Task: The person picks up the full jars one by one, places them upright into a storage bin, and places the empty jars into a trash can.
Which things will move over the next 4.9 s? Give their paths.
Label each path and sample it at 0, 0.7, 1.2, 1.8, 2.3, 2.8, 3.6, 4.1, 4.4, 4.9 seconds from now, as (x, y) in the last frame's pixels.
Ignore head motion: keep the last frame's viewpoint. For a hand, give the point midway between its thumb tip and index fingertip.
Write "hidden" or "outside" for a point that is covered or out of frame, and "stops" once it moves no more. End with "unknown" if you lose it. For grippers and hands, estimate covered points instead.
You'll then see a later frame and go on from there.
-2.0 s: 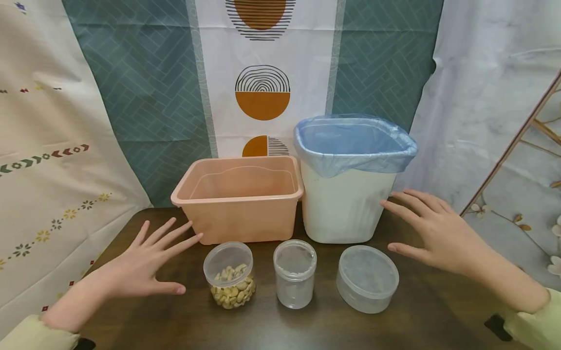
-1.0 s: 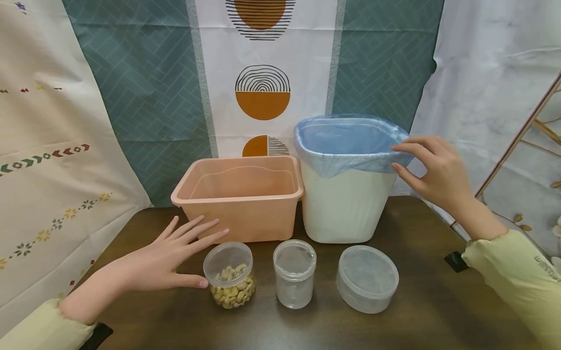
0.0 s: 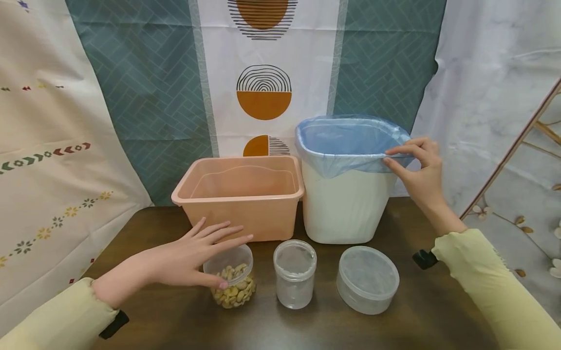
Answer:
tall clear empty jar: (295, 275) (295, 275) (295, 275) (296, 275) (297, 273) (299, 262) (294, 229) (292, 189) (290, 173) (279, 131)
left hand: (237, 260) (266, 246) (290, 253) (298, 262) (299, 262) (302, 250) (299, 213) (297, 171) (293, 149) (280, 111)

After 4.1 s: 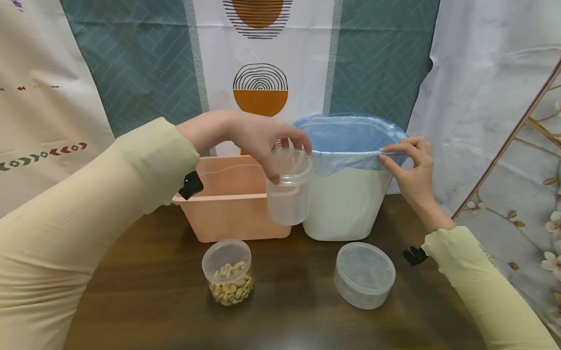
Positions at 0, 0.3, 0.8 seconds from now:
tall clear empty jar: (288, 187) (287, 171) (275, 129)
left hand: (293, 169) (289, 147) (276, 109)

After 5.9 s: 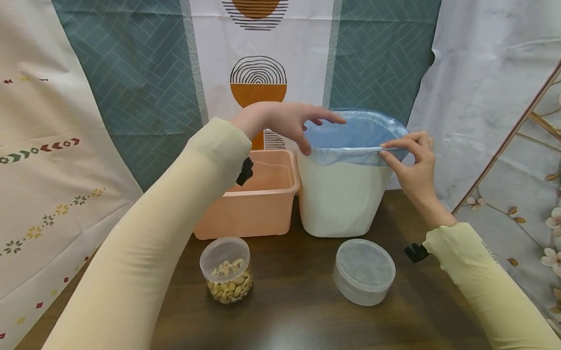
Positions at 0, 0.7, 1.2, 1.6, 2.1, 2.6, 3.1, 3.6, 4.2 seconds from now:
wide clear empty jar: (364, 272) (364, 272) (364, 272) (364, 272) (364, 272) (364, 272) (364, 272) (363, 275) (352, 276)
left hand: (326, 137) (334, 165) (345, 201) (362, 231) (371, 250) (373, 261) (373, 270) (373, 273) (359, 274)
right hand: (382, 148) (390, 152) (397, 151) stops

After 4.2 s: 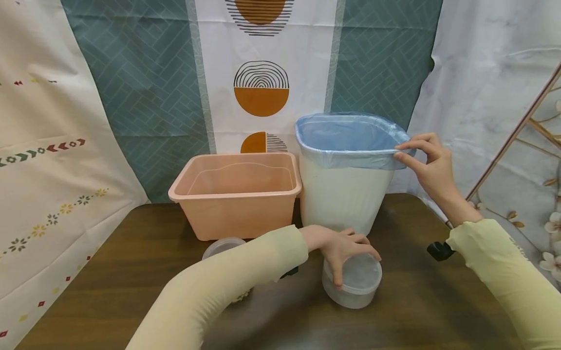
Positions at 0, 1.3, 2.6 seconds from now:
wide clear empty jar: (352, 278) (340, 201) (334, 108)
left hand: (359, 276) (344, 196) (340, 98)

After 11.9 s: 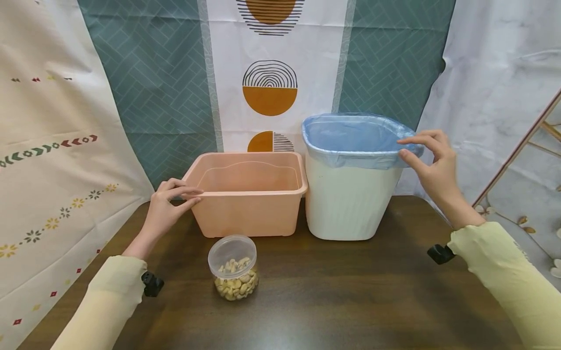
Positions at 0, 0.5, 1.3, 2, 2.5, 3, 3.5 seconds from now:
right hand: (400, 146) (355, 147) (255, 186) (220, 239) (213, 262) (214, 264) (220, 265)

